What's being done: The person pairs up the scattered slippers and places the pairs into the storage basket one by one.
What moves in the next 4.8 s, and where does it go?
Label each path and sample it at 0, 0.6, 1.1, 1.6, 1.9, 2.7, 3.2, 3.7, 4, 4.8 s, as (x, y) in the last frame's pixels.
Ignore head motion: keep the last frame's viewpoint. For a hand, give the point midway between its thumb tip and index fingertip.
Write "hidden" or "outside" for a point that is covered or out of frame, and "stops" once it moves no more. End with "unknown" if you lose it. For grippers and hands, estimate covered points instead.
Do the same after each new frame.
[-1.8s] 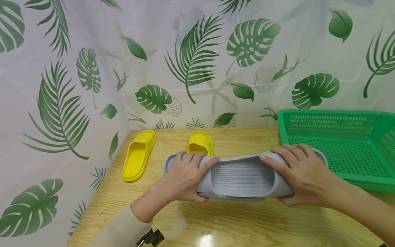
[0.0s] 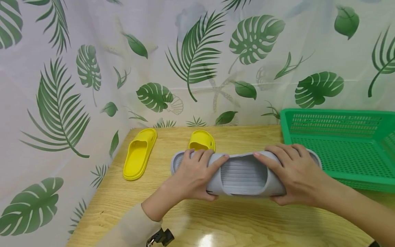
nested pair of gray slippers: (246, 175) (243, 177) (244, 177) (245, 178) (246, 180) (246, 185) (247, 186) (248, 186) (247, 186) (247, 191)
left hand: (227, 173) (225, 175) (227, 176) (231, 177) (233, 180) (215, 191) (219, 191) (222, 191) (222, 192) (221, 195)
right hand: (262, 170) (271, 179) (269, 177) (270, 178) (275, 180) (281, 183) (278, 185) (272, 186) (270, 188) (271, 193)

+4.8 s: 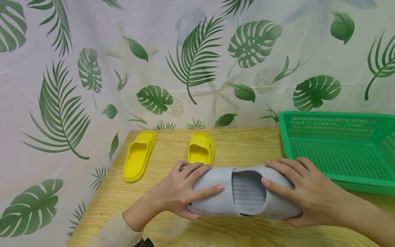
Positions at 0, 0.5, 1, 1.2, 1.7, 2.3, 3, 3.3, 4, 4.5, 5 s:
nested pair of gray slippers: (245, 192) (246, 191) (249, 185) (250, 182) (252, 175) (265, 165) (279, 156) (285, 154) (298, 148) (306, 142) (321, 138)
left hand: (219, 196) (222, 195) (227, 190) (227, 188) (232, 181) (243, 173) (255, 165) (259, 162) (273, 154) (279, 148) (292, 145)
right hand: (269, 195) (269, 194) (270, 190) (271, 188) (274, 179) (278, 171) (293, 162) (297, 158) (312, 150) (320, 145) (333, 140)

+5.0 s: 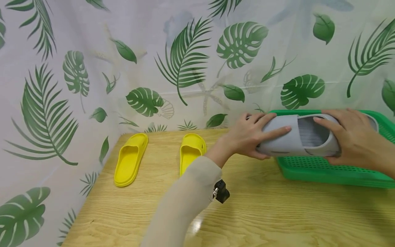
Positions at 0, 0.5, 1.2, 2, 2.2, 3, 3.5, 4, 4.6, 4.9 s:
nested pair of gray slippers: (307, 135) (322, 131) (325, 130) (331, 125) (334, 124) (329, 126) (335, 147) stops
left hand: (280, 143) (293, 140) (299, 146) (302, 173) (300, 175) (298, 175) (298, 175) (298, 171) unknown
right hand: (317, 137) (333, 133) (338, 132) (341, 128) (344, 127) (337, 122) (342, 124) (342, 123) (332, 122) (329, 121)

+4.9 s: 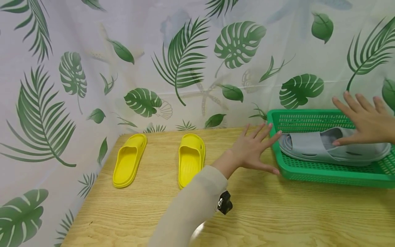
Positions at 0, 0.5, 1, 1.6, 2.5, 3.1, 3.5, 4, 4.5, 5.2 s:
left hand: (278, 149) (266, 142) (250, 137) unknown
right hand: (328, 121) (318, 121) (309, 121) (297, 118) (271, 109) (255, 104) (246, 103) (234, 104) (227, 109) unknown

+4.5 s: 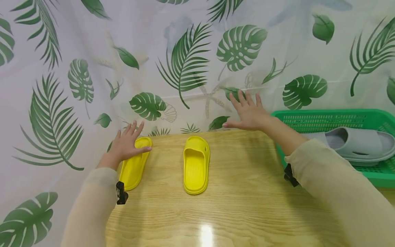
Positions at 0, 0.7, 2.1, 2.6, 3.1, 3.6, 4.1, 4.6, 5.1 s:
yellow slipper: (135, 164) (135, 164) (135, 164) (136, 160) (138, 161) (138, 164) (141, 165) (143, 164) (145, 167)
left hand: (158, 134) (154, 143) (157, 151) (156, 153) stops

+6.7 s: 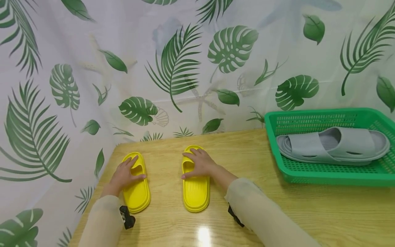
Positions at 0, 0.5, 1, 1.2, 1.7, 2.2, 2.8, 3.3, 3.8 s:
yellow slipper: (135, 182) (136, 183) (138, 185) (140, 186) (141, 187) (140, 187) (142, 188) (143, 189) (145, 191)
right hand: (190, 162) (191, 162) (192, 162) (193, 162) (192, 161) (191, 163) (193, 163) (195, 163) (198, 164)

